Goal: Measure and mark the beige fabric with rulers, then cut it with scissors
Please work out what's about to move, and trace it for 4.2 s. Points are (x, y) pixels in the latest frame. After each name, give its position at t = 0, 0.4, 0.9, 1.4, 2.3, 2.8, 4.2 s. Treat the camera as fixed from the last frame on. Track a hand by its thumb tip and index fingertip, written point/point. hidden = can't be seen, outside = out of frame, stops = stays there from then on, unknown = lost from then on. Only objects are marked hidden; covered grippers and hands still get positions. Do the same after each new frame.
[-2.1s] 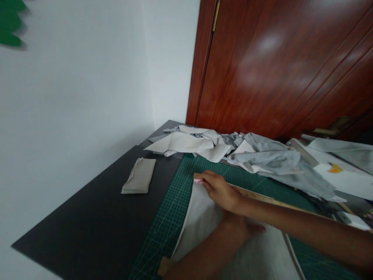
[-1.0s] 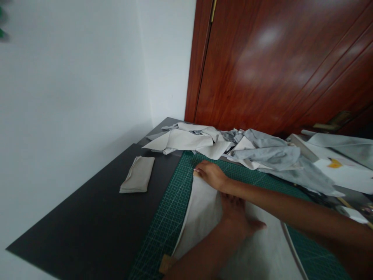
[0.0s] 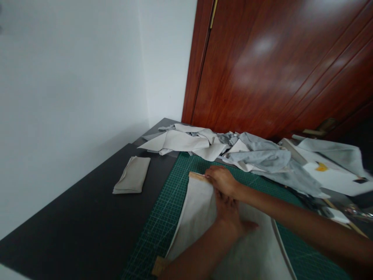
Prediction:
pink tailor's chalk: (208, 177) (214, 178) (200, 173) (200, 174) hidden hidden (261, 192)
right hand: (207, 176)/(206, 180) (213, 177)/(215, 183) (202, 173)/(199, 175) (201, 174)/(198, 177) (225, 180)/(223, 185) (232, 184)/(233, 187) (262, 191)/(261, 195)

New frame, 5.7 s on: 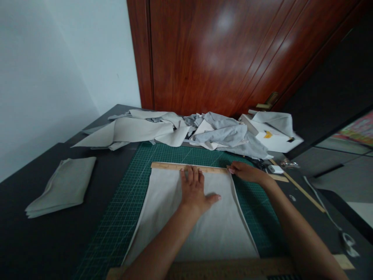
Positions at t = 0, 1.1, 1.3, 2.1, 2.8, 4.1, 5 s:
right hand: (229, 169)/(234, 173) (235, 174)/(232, 174) (234, 175)/(231, 174) (235, 173)/(229, 174) (231, 169)/(228, 174) (228, 167)/(230, 173) (227, 167)/(228, 172)

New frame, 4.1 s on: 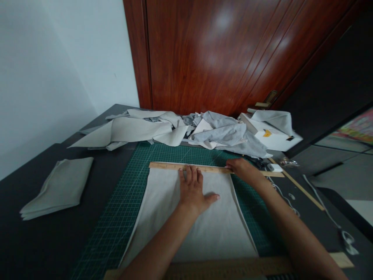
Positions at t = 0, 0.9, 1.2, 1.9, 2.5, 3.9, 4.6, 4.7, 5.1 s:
pink tailor's chalk: (228, 167) (227, 167) (226, 167) (225, 167) (222, 168) (217, 167) (225, 167) (224, 167) (216, 167)
right hand: (227, 166)/(229, 173) (226, 166)/(227, 171) (225, 166)/(226, 171) (226, 166)/(226, 170) (221, 165)/(220, 169) (219, 166)/(216, 169) (225, 165)/(225, 170) (225, 166)/(224, 170) (216, 166)/(213, 169)

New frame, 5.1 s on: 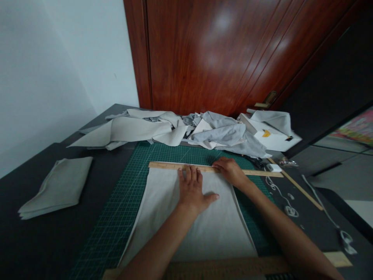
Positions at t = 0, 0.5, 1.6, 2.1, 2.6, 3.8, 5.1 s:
pink tailor's chalk: (215, 167) (229, 167) (240, 165) stops
short wooden ruler: (189, 167) (189, 167) (185, 171) (183, 174) (159, 171) (138, 163) (138, 162)
medium wooden ruler: (252, 173) (252, 173) (256, 178) (261, 180) (273, 182) (263, 180) (263, 180)
long wooden ruler: (230, 267) (230, 267) (230, 267) (230, 267) (230, 267) (232, 264) (278, 208)
right hand: (216, 166)/(213, 169) (231, 165)/(230, 170) (239, 174)/(234, 171) (225, 177)/(221, 171) (225, 172)/(228, 169) outside/(195, 256) (254, 162)/(250, 159)

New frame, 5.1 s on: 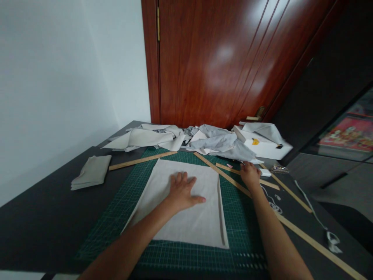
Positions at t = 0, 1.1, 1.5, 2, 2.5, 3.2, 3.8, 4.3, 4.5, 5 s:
beige fabric sheet: (183, 198) (164, 205) (162, 212) (160, 213) (164, 215) (166, 217) (138, 209) (140, 211) (139, 212) (141, 209)
black scissors: (245, 166) (242, 167) (241, 167) (235, 167) (229, 168) (200, 191) (204, 183) (204, 202) (203, 214) outside
left hand: (205, 198)/(194, 177) (202, 195)/(193, 175) (200, 224)/(201, 187) (210, 210)/(205, 188) (219, 235)/(219, 203) (222, 263)/(226, 208) (183, 262)/(188, 223) (184, 253)/(185, 255) (188, 257)/(191, 249) (186, 253)/(194, 256)
right hand: (242, 165)/(241, 164) (242, 169)/(247, 170) (241, 169)/(247, 166) (237, 167)/(240, 169) (228, 165)/(230, 166) (198, 185)/(194, 187) (197, 183)/(202, 185) unknown

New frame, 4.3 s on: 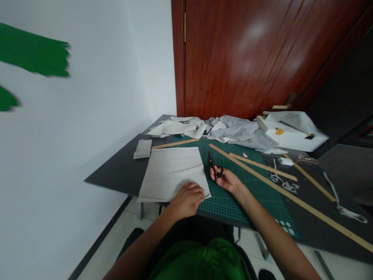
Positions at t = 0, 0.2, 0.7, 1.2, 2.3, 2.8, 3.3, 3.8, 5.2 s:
black scissors: (218, 170) (217, 175) (230, 234) (226, 247) (223, 246) (224, 245) (223, 243) (221, 230) (220, 229)
left hand: (203, 201)/(203, 202) (205, 203)/(207, 200) (204, 202)/(209, 205) stops

